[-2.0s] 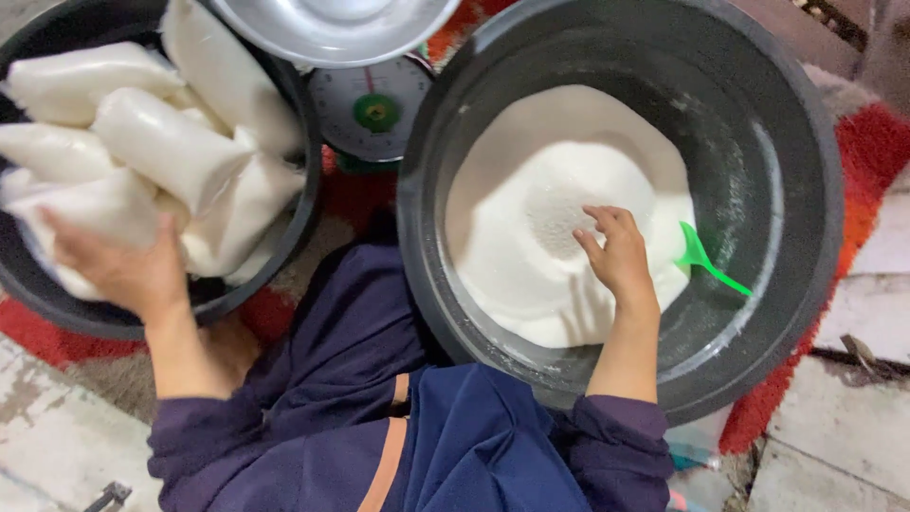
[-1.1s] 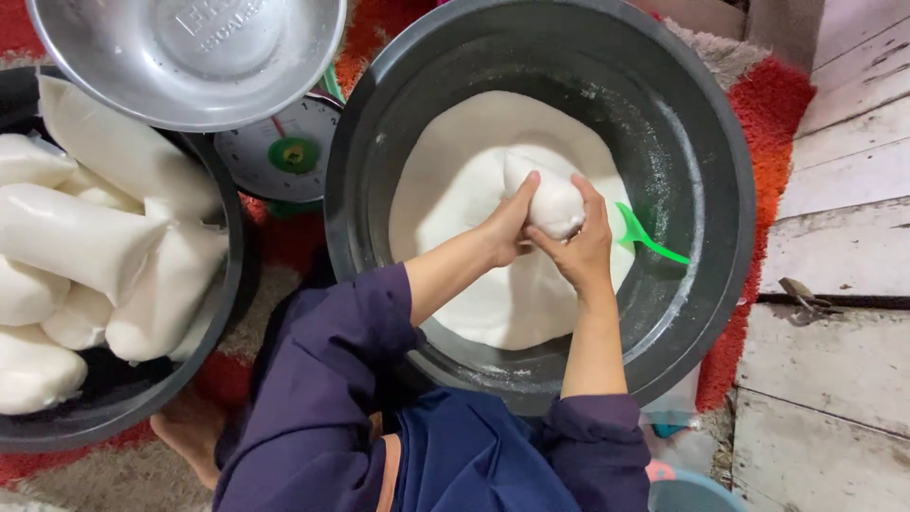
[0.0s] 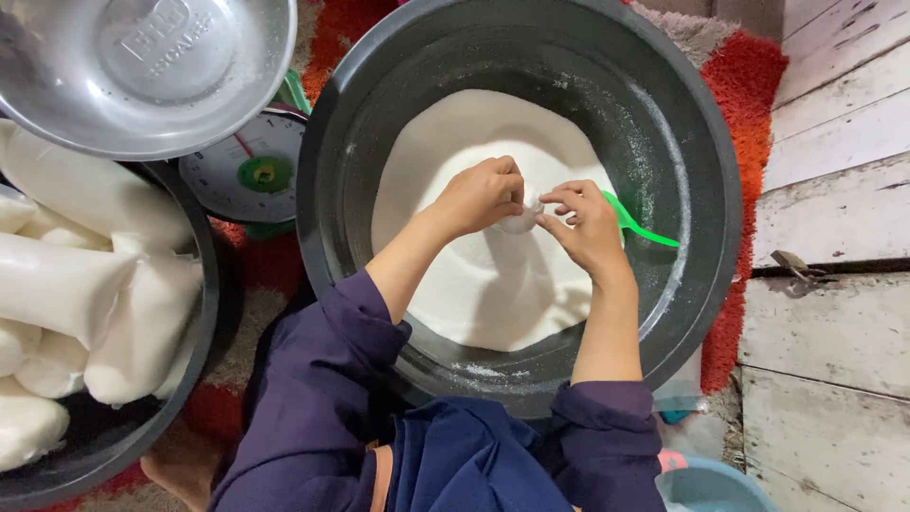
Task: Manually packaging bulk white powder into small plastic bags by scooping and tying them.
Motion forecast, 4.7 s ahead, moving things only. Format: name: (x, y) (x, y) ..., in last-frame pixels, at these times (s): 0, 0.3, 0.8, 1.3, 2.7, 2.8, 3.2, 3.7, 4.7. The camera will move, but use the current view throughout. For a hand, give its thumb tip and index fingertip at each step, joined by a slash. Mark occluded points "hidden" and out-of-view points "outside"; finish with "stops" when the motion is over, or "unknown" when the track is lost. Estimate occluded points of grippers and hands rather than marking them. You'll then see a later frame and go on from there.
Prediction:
left hand: (517, 215)/(511, 204) (519, 185)/(510, 182) (512, 204)/(516, 199) (517, 203)/(516, 197) (510, 206)/(512, 198) (508, 207)/(510, 199) (505, 204)/(516, 196) (509, 192)/(509, 190) (511, 195)/(510, 189)
right hand: (538, 222)/(542, 200) (530, 205)/(527, 186) (538, 187)/(536, 193) (538, 193)/(535, 192) (540, 201)/(537, 199) (543, 198)/(539, 196) (525, 223)/(533, 206) (526, 216)/(531, 212) (536, 208)/(541, 211)

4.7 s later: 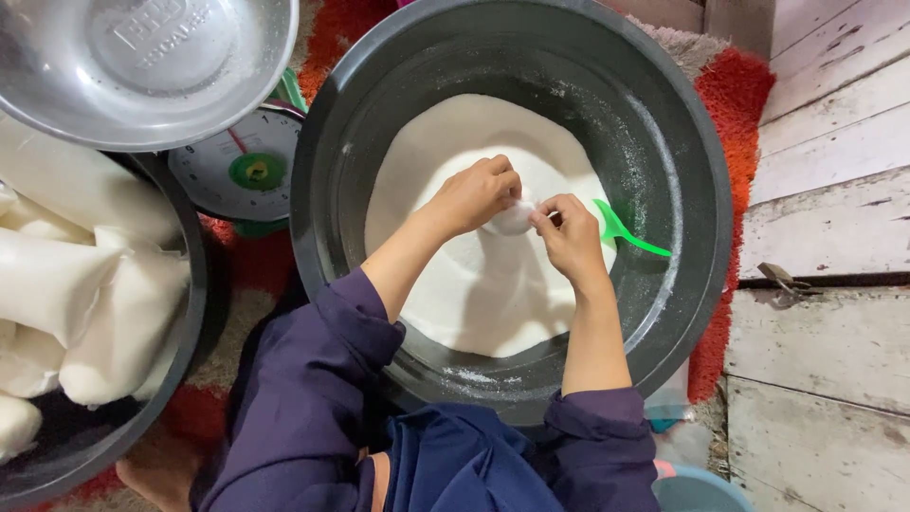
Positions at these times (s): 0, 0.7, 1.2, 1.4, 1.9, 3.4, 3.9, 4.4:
left hand: (509, 203)/(508, 197) (514, 198)/(509, 193) (507, 202)/(508, 197) (523, 190)/(521, 182) (526, 190)/(519, 188) (526, 180)/(515, 184) stops
right hand: (534, 216)/(538, 219) (536, 209)/(539, 206) (530, 210)/(535, 208) (544, 205)/(548, 196) (530, 218)/(539, 209) (549, 197)/(555, 200) (554, 195)/(558, 208) (565, 190)/(574, 183)

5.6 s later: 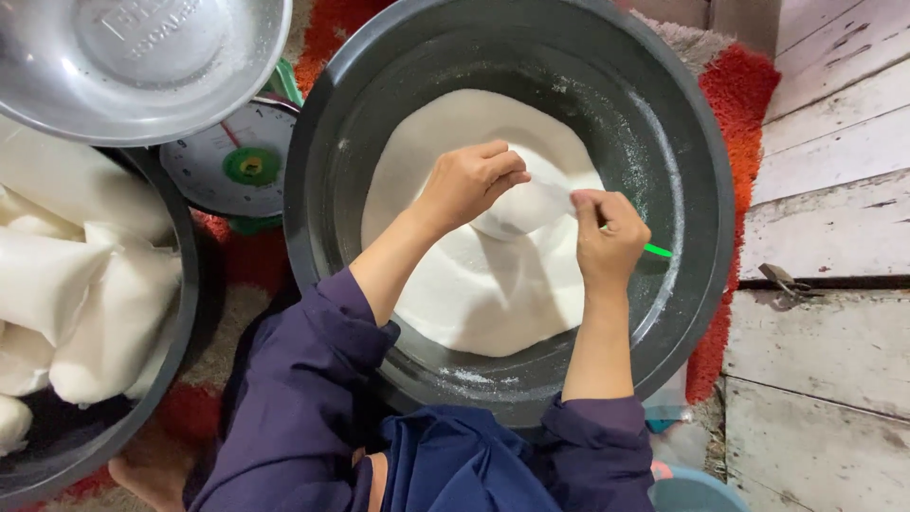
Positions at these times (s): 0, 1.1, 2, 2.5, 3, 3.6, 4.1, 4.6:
left hand: (527, 171)/(511, 176) (529, 176)/(514, 179) (529, 186)/(520, 184) (536, 203)/(534, 187) (527, 176)/(518, 170) (505, 173)/(538, 164) (498, 186)/(546, 168) (528, 245)/(521, 204)
right hand: (574, 188)/(574, 199) (539, 191)/(545, 195) (539, 199)/(544, 198) (541, 198)/(544, 198) (542, 200)/(548, 203) (533, 199)/(569, 166) (573, 186)/(578, 182) (578, 187)/(571, 196)

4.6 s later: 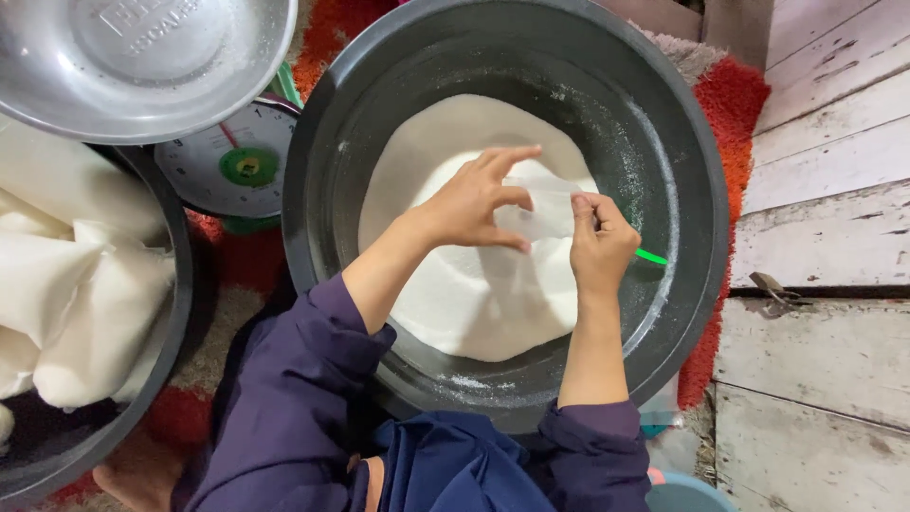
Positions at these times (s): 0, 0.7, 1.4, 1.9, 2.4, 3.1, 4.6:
clear plastic bag of white powder: (537, 210) (524, 210) (528, 206) (537, 205) (549, 207) (537, 217) (599, 201)
left hand: (529, 251)/(523, 210) (518, 186)/(501, 182) (525, 160)/(523, 165) (543, 211)/(528, 207) (566, 229)/(554, 223) (530, 247)/(532, 185) (550, 179)/(545, 138)
right hand: (579, 194)/(572, 203) (577, 195)/(575, 198) (578, 195)/(575, 196) (578, 195)/(574, 197) (581, 193)/(574, 196) (569, 199)/(565, 204) (668, 208)/(627, 195)

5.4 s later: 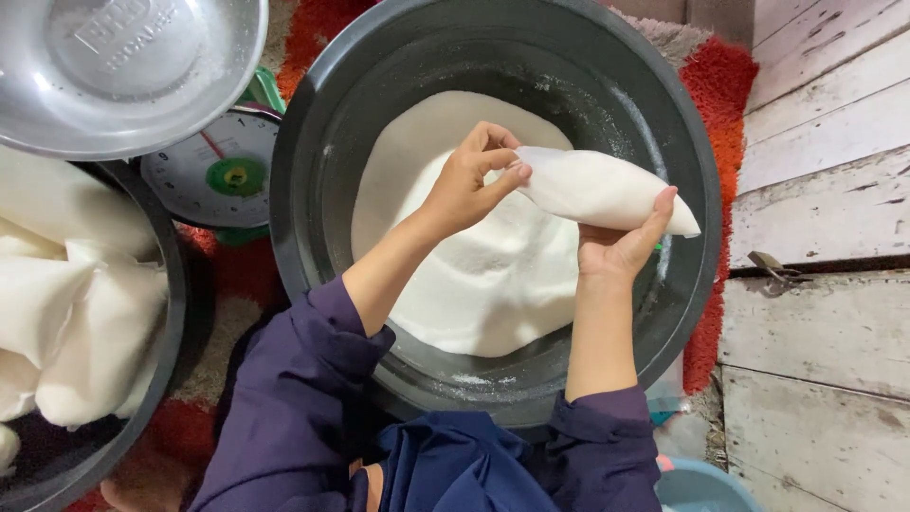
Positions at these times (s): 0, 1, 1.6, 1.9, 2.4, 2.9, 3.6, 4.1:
clear plastic bag of white powder: (597, 189) (608, 191) (610, 191) (612, 191) (614, 192) stops
left hand: (526, 169)/(521, 181) (519, 172)/(525, 165) (516, 173)/(523, 167) (516, 172)/(525, 162) (516, 176)/(525, 166) (514, 176)/(523, 171) stops
right hand: (678, 187)/(643, 187) (687, 182)/(660, 185) (692, 181)/(674, 183) (694, 185)/(683, 185) (697, 183)/(695, 183) (703, 181)/(699, 180) (709, 183)/(700, 179) (711, 184)/(703, 176)

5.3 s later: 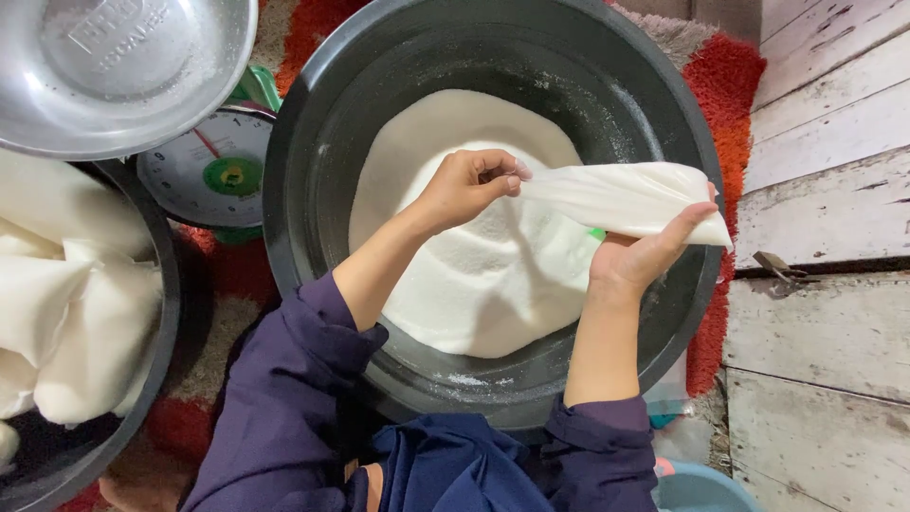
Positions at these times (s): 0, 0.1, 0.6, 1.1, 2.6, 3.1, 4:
left hand: (514, 182)/(525, 179) (514, 182)/(525, 180) (514, 182)/(525, 180) (513, 184)/(526, 182) (512, 185)/(524, 183) (511, 187)/(523, 185) (502, 209)/(508, 211)
right hand: (722, 191)/(712, 177) (723, 192)/(711, 177) (724, 193)/(716, 177) (725, 203)/(719, 176) (733, 205)/(727, 179) (730, 213)/(730, 173) (690, 207)/(712, 173)

